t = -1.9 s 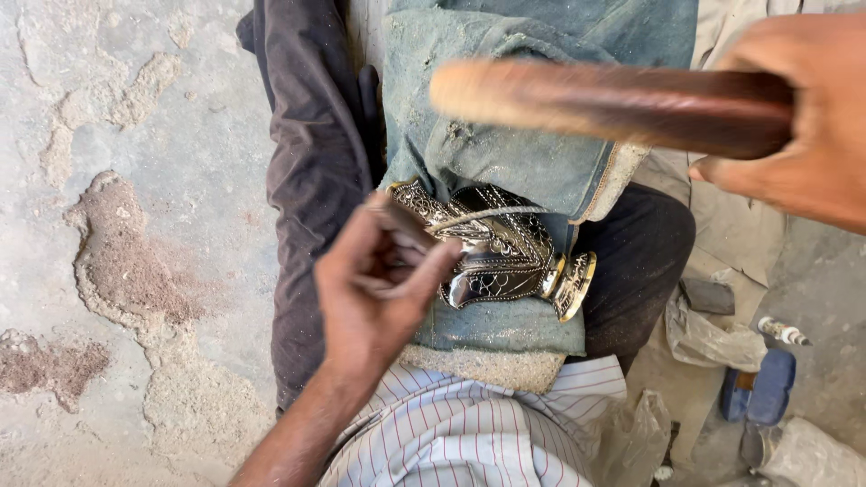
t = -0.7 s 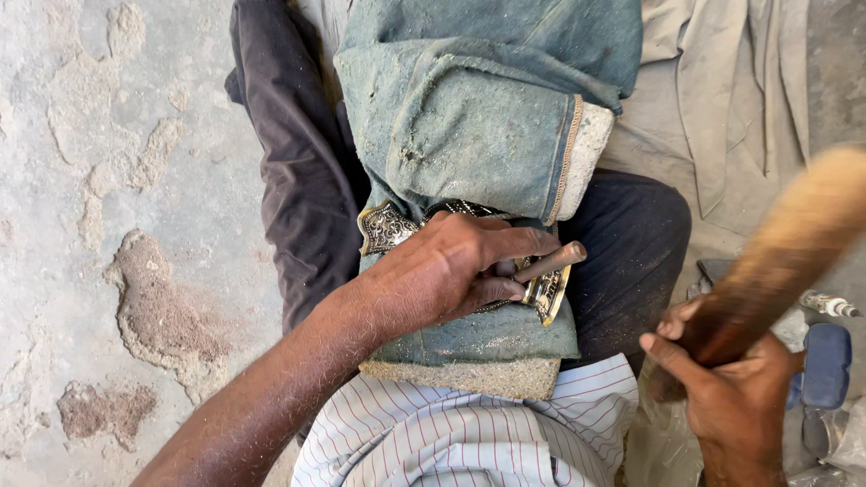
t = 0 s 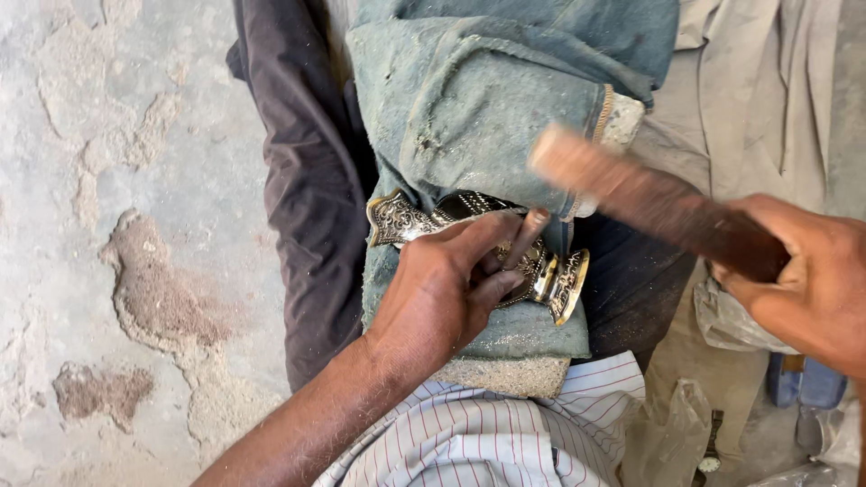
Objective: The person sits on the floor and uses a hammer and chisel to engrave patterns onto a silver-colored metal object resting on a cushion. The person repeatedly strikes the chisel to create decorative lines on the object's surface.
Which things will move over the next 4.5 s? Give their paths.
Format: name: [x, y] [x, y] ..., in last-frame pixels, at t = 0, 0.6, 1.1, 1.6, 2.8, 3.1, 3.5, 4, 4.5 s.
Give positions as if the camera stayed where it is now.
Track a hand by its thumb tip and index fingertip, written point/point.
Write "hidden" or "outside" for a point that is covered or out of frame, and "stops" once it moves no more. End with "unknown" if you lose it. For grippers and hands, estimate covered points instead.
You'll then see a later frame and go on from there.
wooden mallet stick: [670, 206] [757, 262] outside [466, 65] [865, 284] [713, 252] [688, 259] [683, 186] [653, 135]
brown metal chisel: [524, 241] [553, 270] [447, 251] [453, 258] [548, 235] [578, 249] [584, 269] [550, 239] [486, 236]
left hand: [528, 282]/[526, 237] [531, 300]/[553, 247] [486, 267]/[450, 260] [493, 272]/[456, 257] [552, 278]/[568, 218] [561, 287]/[599, 228] [555, 300]/[598, 256] [545, 275]/[552, 228] [513, 262]/[488, 241]
right hand: [728, 284]/[709, 249] [722, 336]/[724, 305] [763, 244]/[777, 220] [694, 150]/[641, 84] [759, 311]/[789, 284] [728, 338]/[736, 303] [702, 326]/[712, 288] [728, 274]/[717, 236] [783, 225]/[741, 160]

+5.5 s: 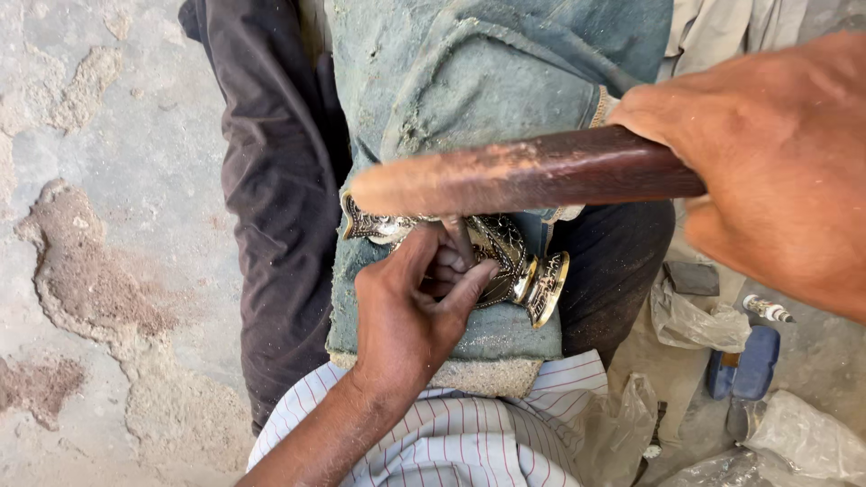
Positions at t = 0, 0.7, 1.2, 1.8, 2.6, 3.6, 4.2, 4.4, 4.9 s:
wooden mallet stick: [541, 172] [675, 233] [736, 235] [646, 229] [690, 80] [680, 193] [750, 374] [655, 354] [743, 381]
brown metal chisel: [460, 241] [530, 241] [560, 246] [552, 243] [455, 220] [537, 236] [574, 272] [574, 289] [573, 286]
left hand: [491, 270]/[457, 264] [521, 287]/[522, 233] [534, 283]/[567, 229] [527, 276]/[554, 223] [491, 255]/[451, 249] [531, 280]/[539, 227] [549, 288]/[596, 262] [542, 302]/[598, 280] [544, 285]/[582, 275]
right hand: [680, 185]/[624, 137] [732, 294]/[720, 244] [677, 322]/[693, 296] [690, 312]/[695, 268] [708, 188]/[712, 140] [727, 296]/[722, 255] [640, 408]/[661, 380] [610, 417]/[633, 392] [651, 403]/[671, 406]

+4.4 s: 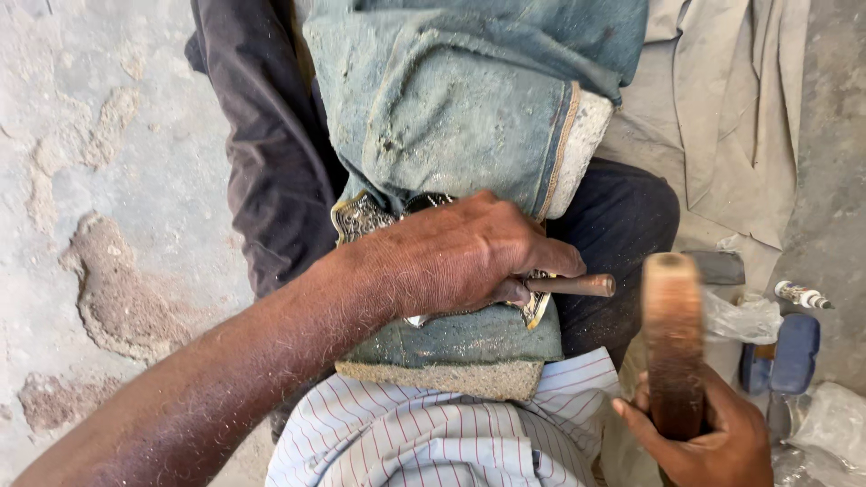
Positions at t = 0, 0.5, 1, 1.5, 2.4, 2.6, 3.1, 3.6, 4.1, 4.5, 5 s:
wooden mallet stick: [673, 349] [769, 373] [802, 353] [709, 262] [683, 180] [794, 84] [812, 248] [691, 163] [798, 134] [701, 277] [676, 362]
brown metal chisel: [568, 285] [568, 283] [543, 227] [548, 238] [489, 227] [509, 216] [498, 225] [490, 231] [508, 227] [544, 259] [554, 306]
left hand: [536, 301]/[593, 275] [538, 284]/[577, 270] [534, 271]/[551, 210] [533, 276]/[557, 219] [508, 260]/[473, 243] [516, 265]/[499, 226] [501, 273]/[503, 212] [495, 273]/[485, 229] [510, 263]/[504, 223] [524, 287]/[559, 242] [540, 283]/[557, 286]
right hand: [628, 417]/[651, 389] [671, 400]/[692, 403] [744, 373]/[779, 330] [730, 330]/[731, 264] [741, 204]/[756, 176] [736, 214]/[754, 195] [719, 284]/[747, 281] [716, 264]/[739, 224] [731, 240]/[749, 213] [690, 355]/[716, 326] [611, 385]/[634, 378]

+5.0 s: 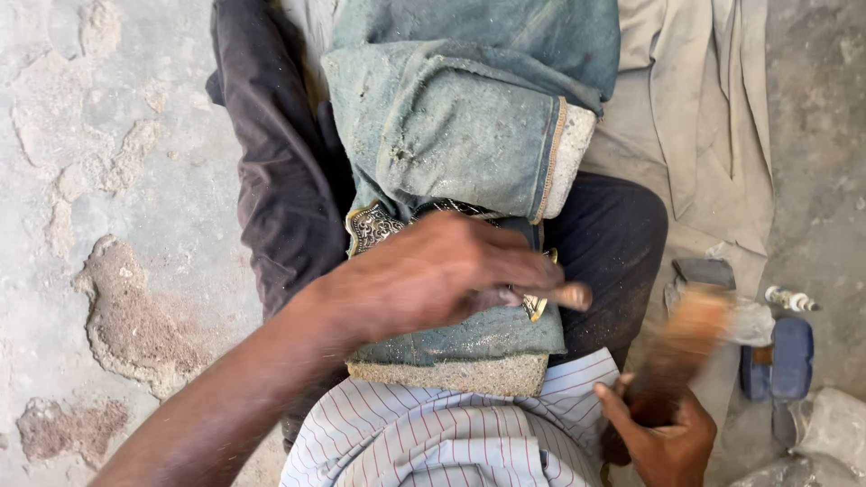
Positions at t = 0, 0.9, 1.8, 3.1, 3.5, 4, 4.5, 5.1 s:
wooden mallet stick: [673, 363] [660, 337] [754, 418] [749, 431] [725, 443] [746, 405] [717, 363] [710, 300]
brown metal chisel: [552, 292] outside hidden hidden hidden hidden hidden hidden
thin grey cord: hidden [455, 218] [455, 218] [452, 228] [448, 232] [454, 227] [432, 225] [425, 227]
left hand: [538, 272]/[554, 274] outside [369, 209]/[381, 206] [355, 98]/[352, 84] [327, 41]/[315, 13] [374, 91]/[378, 94] [379, 133]/[383, 133] [354, 76]/[342, 66]
right hand: [613, 389]/[635, 381] [602, 357]/[615, 350] [583, 347]/[628, 351] [578, 349]/[622, 334] [583, 358]/[626, 349] [567, 338]/[608, 321] [558, 325]/[591, 303] [550, 304]/[577, 296]

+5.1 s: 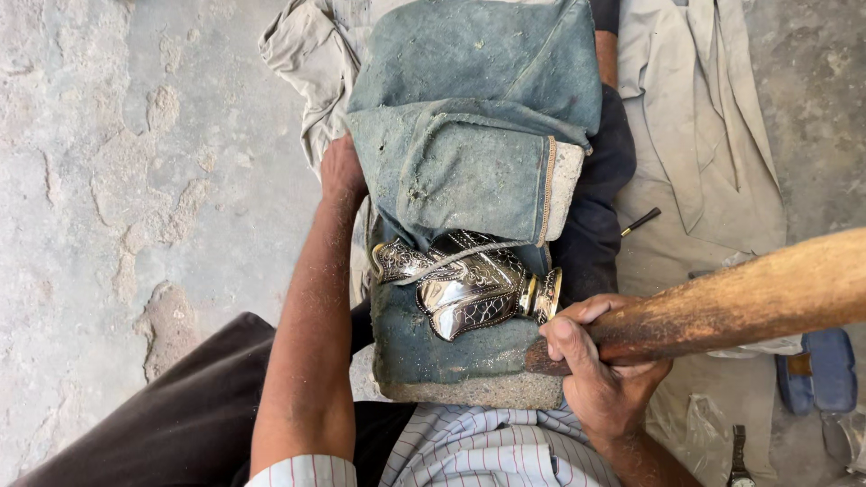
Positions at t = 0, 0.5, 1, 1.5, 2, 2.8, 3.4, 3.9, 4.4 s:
wooden mallet stick: [710, 308] [707, 275] [713, 283] [714, 302] [722, 393] [727, 435] [649, 317] [665, 337] [727, 405]
brown metal chisel: hidden hidden hidden [510, 282] [541, 323] [554, 349] [512, 297] [529, 304] [541, 342]
thin grey cord: [447, 260] [446, 259] [471, 253] stops
left hand: [377, 134]/[366, 127] [369, 222]/[353, 212] [410, 268]/[426, 252] [501, 320]/[505, 285] [535, 333]/[562, 313] [541, 326]/[576, 336] [504, 319]/[514, 285] [521, 320]/[538, 292] [529, 323]/[566, 332]
right hand: [564, 322]/[588, 312] [555, 310]/[573, 304] [562, 313]/[584, 302] [650, 367]/[668, 311] [632, 438]/[643, 430] [646, 429]/[663, 427] [678, 379]/[697, 342] [649, 395]/[674, 360] [651, 408]/[667, 409]

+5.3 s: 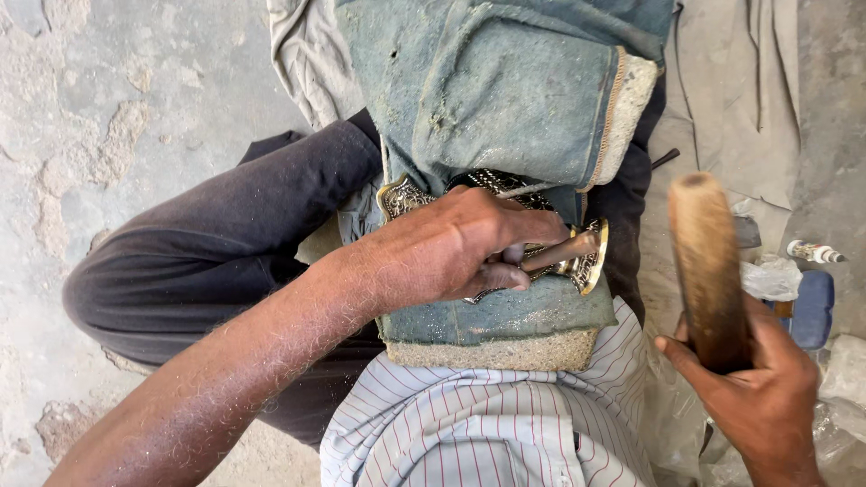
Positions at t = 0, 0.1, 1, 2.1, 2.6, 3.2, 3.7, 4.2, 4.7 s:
wooden mallet stick: [709, 275] [785, 282] [602, 143] [678, 312] [689, 357] [779, 372] [771, 267] [738, 177] [712, 81]
brown metal chisel: [558, 253] [559, 257] [475, 229] [557, 273] [565, 311] [564, 258] [562, 263] [527, 235] [482, 226]
left hand: [526, 297]/[573, 243] [528, 297]/[580, 241] [496, 269]/[468, 248] [529, 303]/[574, 259] [550, 289]/[589, 299] [524, 285]/[577, 245] [538, 283]/[585, 245] [518, 278]/[533, 215] [494, 271]/[477, 234]
right hand: [667, 342]/[700, 296] [681, 329]/[726, 283] [665, 196]/[625, 148] [674, 369]/[691, 330] [652, 365]/[679, 348] [682, 365]/[716, 348] [694, 339]/[703, 316] [730, 271]/[736, 247] [734, 192]/[698, 155]

